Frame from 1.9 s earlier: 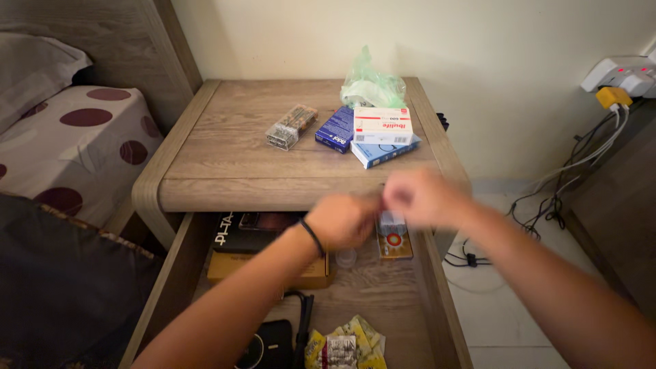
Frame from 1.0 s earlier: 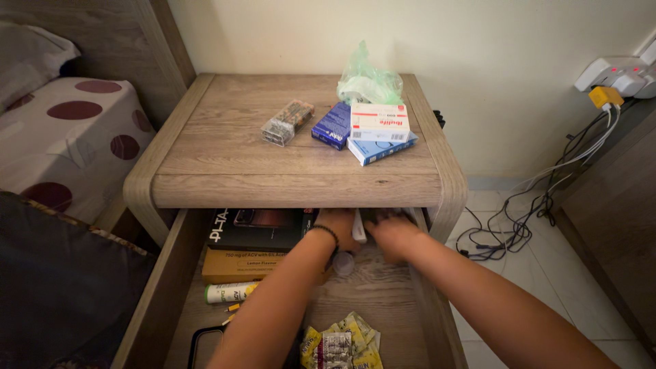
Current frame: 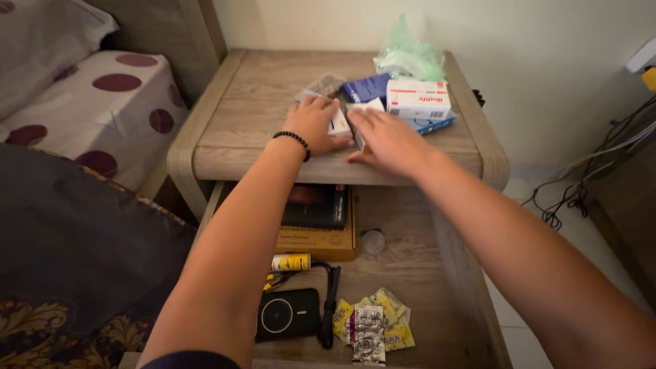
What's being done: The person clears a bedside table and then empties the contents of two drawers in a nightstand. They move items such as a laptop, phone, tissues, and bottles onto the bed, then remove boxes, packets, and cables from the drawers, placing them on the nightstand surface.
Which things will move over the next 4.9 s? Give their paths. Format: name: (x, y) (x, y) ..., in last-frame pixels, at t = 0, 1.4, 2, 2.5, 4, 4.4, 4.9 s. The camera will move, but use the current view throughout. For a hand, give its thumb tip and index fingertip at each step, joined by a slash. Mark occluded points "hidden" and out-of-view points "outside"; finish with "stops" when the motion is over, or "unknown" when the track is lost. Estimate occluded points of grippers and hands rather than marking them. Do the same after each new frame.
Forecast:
orange medicine box: (366, 111) (378, 129) stops
bunch of yellow sachets and blister packs: (371, 324) (365, 324) (350, 325) (347, 322) (389, 259) (389, 257) (403, 249)
yellow sachet: hidden hidden hidden hidden (333, 334) (353, 320) (360, 319)
left hand: (347, 147)/(336, 102) (341, 350)/(360, 303) (326, 346)/(347, 297) (320, 344)/(332, 314) (318, 348)/(335, 314) (337, 337)/(367, 302) (352, 328)/(361, 316)
right hand: (350, 159)/(350, 113) (381, 350)/(370, 309) (356, 339)/(348, 312) (358, 333)/(344, 313) (391, 263)/(385, 251) (391, 262)/(386, 251) (404, 253)/(394, 238)

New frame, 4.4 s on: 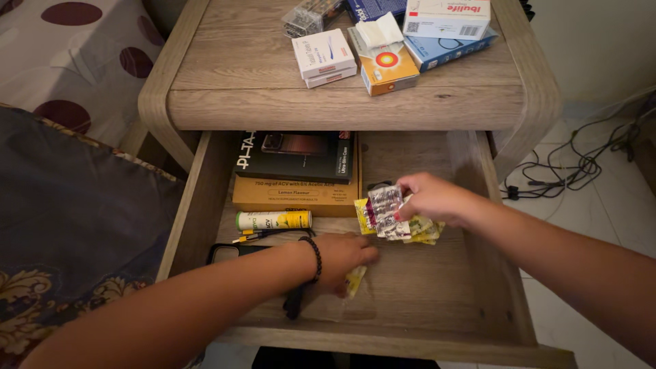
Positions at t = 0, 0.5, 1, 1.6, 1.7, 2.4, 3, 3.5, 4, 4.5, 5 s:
bunch of yellow sachets and blister packs: (395, 215) (411, 208) (397, 167) (416, 149) (423, 148) (462, 148) (368, 116) (249, 40) (251, 31) (247, 46) (247, 46)
yellow sachet: (355, 280) (363, 278) (362, 173) hidden hidden hidden hidden hidden hidden hidden hidden
yellow sachet: hidden hidden hidden hidden hidden hidden (303, 135) (213, 50) (181, 38) (227, 58) (210, 60)
left hand: (338, 296)/(371, 261) (354, 287)/(364, 274) (363, 150)/(380, 147) (391, 134)/(385, 125) (397, 135)/(384, 125) (374, 163)/(374, 149) (310, 128)/(293, 93) (234, 52)/(220, 38) (260, 41)/(249, 31) (247, 30)/(214, 13) (276, 162)/(244, 138)
right hand: (398, 219)/(392, 207) (412, 210)/(402, 194) (400, 166)/(391, 148) (408, 146)/(403, 124) (412, 145)/(406, 124) (453, 149)/(445, 130) (374, 119)/(361, 93) (273, 49)/(275, 10) (279, 39)/(289, 13) (287, 119)/(302, 119) (335, 162)/(354, 151)

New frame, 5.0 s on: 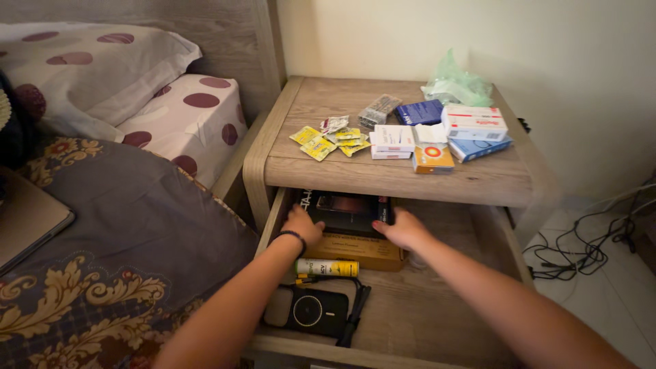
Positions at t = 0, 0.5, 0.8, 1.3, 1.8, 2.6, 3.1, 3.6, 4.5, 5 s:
stacked black box and tan Oziva box: (345, 228) (354, 230) (352, 238) (360, 260) (355, 140) (345, 110) (338, 104) (341, 101) (350, 102) (350, 102)
coin: hidden hidden hidden hidden (377, 213) (377, 213) (377, 213) (377, 213) (384, 219) (387, 221)
coin: hidden hidden hidden hidden (405, 210) (405, 210) (405, 210) (405, 210) (401, 218) (399, 223)
left hand: (321, 222)/(295, 200) (328, 220)/(317, 233) (325, 211)/(321, 225) (310, 232)/(316, 248) (293, 106)/(307, 123) (305, 106)/(291, 123) (299, 101)/(287, 111) (289, 84)/(268, 95) (365, 231)/(370, 223) (377, 222)/(380, 218)
right hand: (374, 225)/(389, 217) (380, 228)/(389, 233) (382, 235)/(393, 245) (422, 249)/(419, 248) (417, 171)/(418, 139) (377, 138)/(397, 112) (369, 131)/(385, 107) (392, 142)/(401, 138) (403, 229)/(405, 225) (402, 223)/(398, 220)

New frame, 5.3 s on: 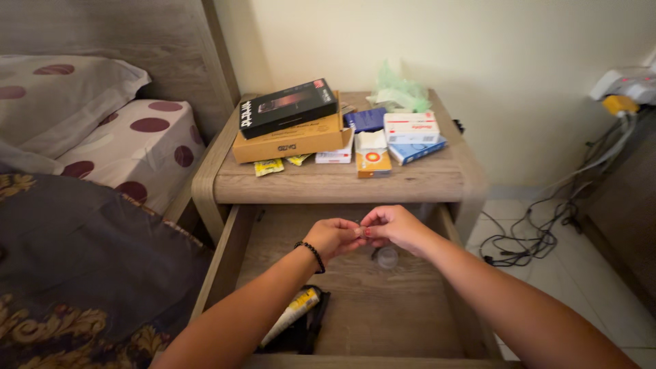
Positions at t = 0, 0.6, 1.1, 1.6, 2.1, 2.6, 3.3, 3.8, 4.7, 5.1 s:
coin: (362, 233) (438, 164) stops
coin: (367, 233) (438, 164) stops
white and yellow tube with green cap: (291, 315) (291, 315) (288, 320) (296, 294) (286, 296) (309, 265) (345, 172) (364, 79) (354, 105) (354, 105)
black phone case with ring: (291, 336) (291, 336) (291, 336) (291, 336) (291, 336) (315, 292) (331, 212) (376, 119) stops
black cable with yellow plugs: (318, 316) (318, 316) (318, 316) (318, 316) (315, 327) (336, 283) (359, 208) (392, 103) (376, 101) (376, 101)
small clear plastic cup: (386, 257) (386, 257) (386, 257) (368, 269) hidden hidden hidden hidden hidden hidden
left hand: (357, 229)/(359, 229) (342, 212)/(339, 208) (303, 338)/(292, 286) (286, 311)/(295, 292) (270, 312)/(277, 296) (321, 275)/(314, 274) (335, 197)/(334, 186) (366, 99)/(353, 92) (347, 109)/(344, 95) (291, 218)/(291, 209)
right hand: (366, 230)/(363, 226) (441, 161)/(440, 157) (401, 273)/(367, 253) (371, 283)/(365, 271) (331, 307)/(319, 306) (357, 274)/(351, 266) (379, 211)/(370, 192) (403, 102)/(389, 90) (393, 92)/(395, 87) (381, 304)/(380, 298)

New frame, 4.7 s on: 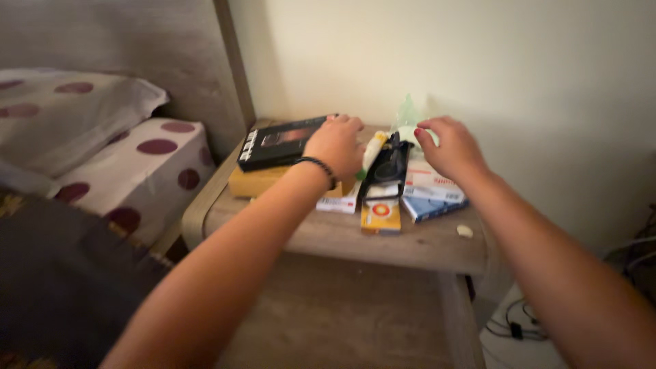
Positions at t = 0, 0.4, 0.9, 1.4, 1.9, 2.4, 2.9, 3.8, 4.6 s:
small dark flat strip: (258, 248) (258, 248) (258, 248) (258, 248) (258, 248) (294, 272) (288, 274) (288, 255) outside
left hand: (362, 146)/(360, 129) (280, 267)/(283, 255) (254, 282)/(259, 278) (291, 255)/(276, 236) (287, 276)/(292, 259) (301, 273)/(304, 270) (287, 280)/(297, 276) (296, 241)/(306, 241) outside
right hand: (416, 131)/(420, 124) outside (383, 278)/(372, 261) (371, 282)/(367, 279) (370, 271)/(366, 264) (367, 276)/(365, 276) (385, 279)/(378, 271) (297, 242)/(295, 241) outside

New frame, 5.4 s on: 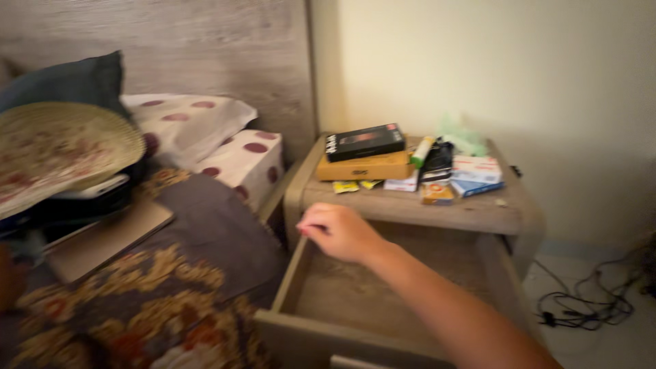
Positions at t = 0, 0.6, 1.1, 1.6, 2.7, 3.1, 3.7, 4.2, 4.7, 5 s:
wooden drawer with bar handle: (395, 292) (395, 292) (395, 292) (395, 292) (395, 292) (399, 288) (395, 279) (394, 252) (397, 245) (397, 245)
left hand: (76, 262)/(59, 267) (336, 178)/(314, 165) (337, 151)/(324, 160) (339, 151)/(327, 162) (326, 149)/(318, 161) (325, 149)/(309, 161) (347, 172)/(336, 165) (364, 256)/(364, 247) (370, 260)/(367, 252) (367, 266)/(364, 259)
right hand: (307, 232)/(305, 231) (418, 187)/(420, 177) (400, 154)/(416, 159) (408, 158)/(403, 161) (426, 155)/(435, 148) (418, 288)/(410, 270) (421, 316)/(418, 301) (420, 266)/(414, 242) (411, 299)/(416, 301) (412, 302)/(414, 301)

